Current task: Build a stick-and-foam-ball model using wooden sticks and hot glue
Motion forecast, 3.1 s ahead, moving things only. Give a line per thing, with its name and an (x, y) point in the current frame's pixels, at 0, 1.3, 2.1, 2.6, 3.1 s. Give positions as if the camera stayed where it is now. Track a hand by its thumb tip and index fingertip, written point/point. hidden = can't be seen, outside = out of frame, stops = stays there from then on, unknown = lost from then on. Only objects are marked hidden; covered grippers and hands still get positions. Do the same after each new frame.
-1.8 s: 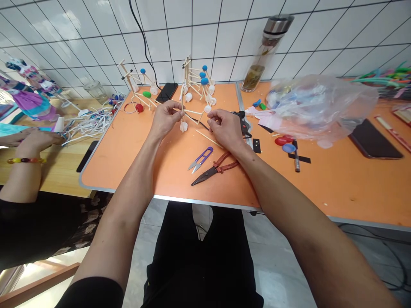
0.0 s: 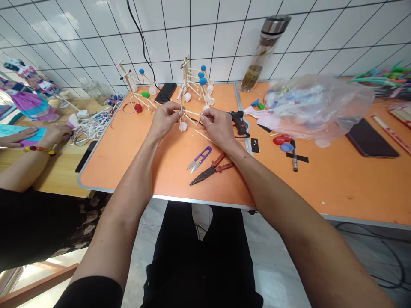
left hand: (188, 113)/(183, 112) (186, 113)/(182, 112) (182, 106)/(178, 107) (183, 104)/(180, 109) (183, 108)/(183, 109)

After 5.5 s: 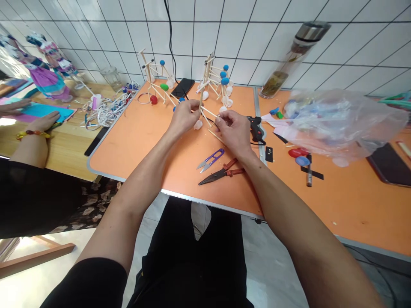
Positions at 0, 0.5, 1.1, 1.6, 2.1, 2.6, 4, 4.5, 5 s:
wooden stick frame with white wheel: (204, 112) (202, 112) (199, 109) (195, 108) stops
right hand: (216, 119)/(215, 122) (217, 118)/(216, 121) (220, 120)/(216, 119) (220, 126)/(213, 125) (212, 131)/(207, 131) (202, 147)/(197, 150) (226, 124)/(220, 126) stops

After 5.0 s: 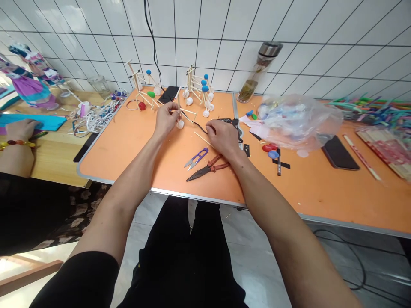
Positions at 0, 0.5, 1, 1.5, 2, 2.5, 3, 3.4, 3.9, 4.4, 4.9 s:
wooden stick frame with white wheel: (183, 111) (184, 112) (184, 113) (184, 112) (188, 114) (193, 115) (190, 114) (190, 114) (181, 111) stops
left hand: (180, 112)/(179, 111) (180, 113)/(180, 112) (180, 113)/(181, 112) (180, 111)/(181, 111) (185, 112)/(184, 111) (189, 112)/(189, 112) (187, 112)/(190, 108) (186, 112)/(187, 108) (179, 109)/(179, 105) (180, 110)/(180, 106) (181, 112)/(182, 107)
right hand: (209, 127)/(205, 130) (209, 128)/(205, 130) (209, 128)/(205, 131) (211, 122)/(206, 124) (207, 122)/(205, 121) (205, 118)/(205, 119) (200, 116)/(202, 119) (201, 118)/(202, 117) (202, 122)/(200, 120) (202, 124)/(198, 123) (201, 125)/(198, 125)

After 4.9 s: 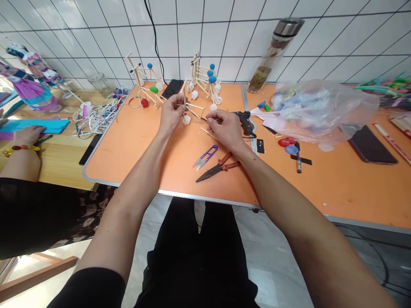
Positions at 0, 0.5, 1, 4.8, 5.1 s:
left hand: (186, 107)/(187, 102) (186, 108)/(187, 102) (186, 108)/(187, 102) (196, 114)/(192, 105) (188, 106)/(188, 99)
right hand: (209, 120)/(205, 121) (210, 117)/(206, 114) (212, 115)/(209, 111) (202, 113)/(201, 115) (203, 112)/(201, 114)

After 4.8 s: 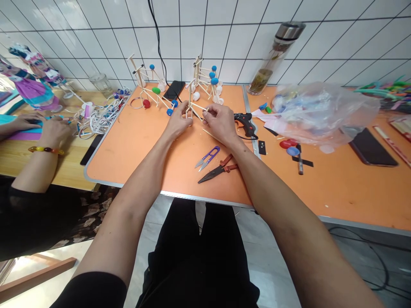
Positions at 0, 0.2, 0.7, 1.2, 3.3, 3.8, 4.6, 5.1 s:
wooden stick frame with white wheel: (193, 108) (193, 108) (194, 109) (194, 109) (185, 104) (183, 104) (183, 105) (186, 106)
left hand: (199, 115)/(194, 106) (191, 107)/(190, 100) (192, 105)/(190, 106) (191, 106)/(190, 107) (185, 100)/(181, 103) (183, 99)/(179, 104) (184, 99)/(180, 102) (186, 104)/(184, 105)
right hand: (205, 114)/(203, 117) (205, 113)/(203, 116) (206, 115)/(204, 115) (210, 120)/(206, 118) (209, 118)/(206, 117) (211, 118)/(208, 118) (212, 119)/(208, 120) (209, 121)/(205, 122)

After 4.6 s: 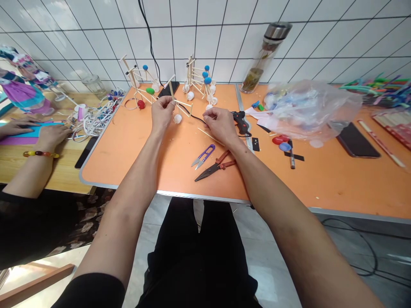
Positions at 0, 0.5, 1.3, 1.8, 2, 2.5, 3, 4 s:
wooden stick frame with white wheel: (177, 104) (181, 106) (180, 108) (176, 118) (177, 120) (175, 125) stops
left hand: (178, 99)/(175, 102) (181, 103)/(178, 105) (180, 104)/(177, 106) (176, 112)/(174, 112) (174, 117)/(173, 114) (170, 128)/(168, 125) (171, 123)/(171, 124) (152, 152)/(153, 155)
right hand: (206, 118)/(202, 119) (204, 120)/(200, 121) (204, 121)/(200, 122) (205, 120)/(200, 121) (205, 119)/(200, 120) (201, 120)/(196, 121) (202, 120)/(197, 121) (225, 121)/(217, 119)

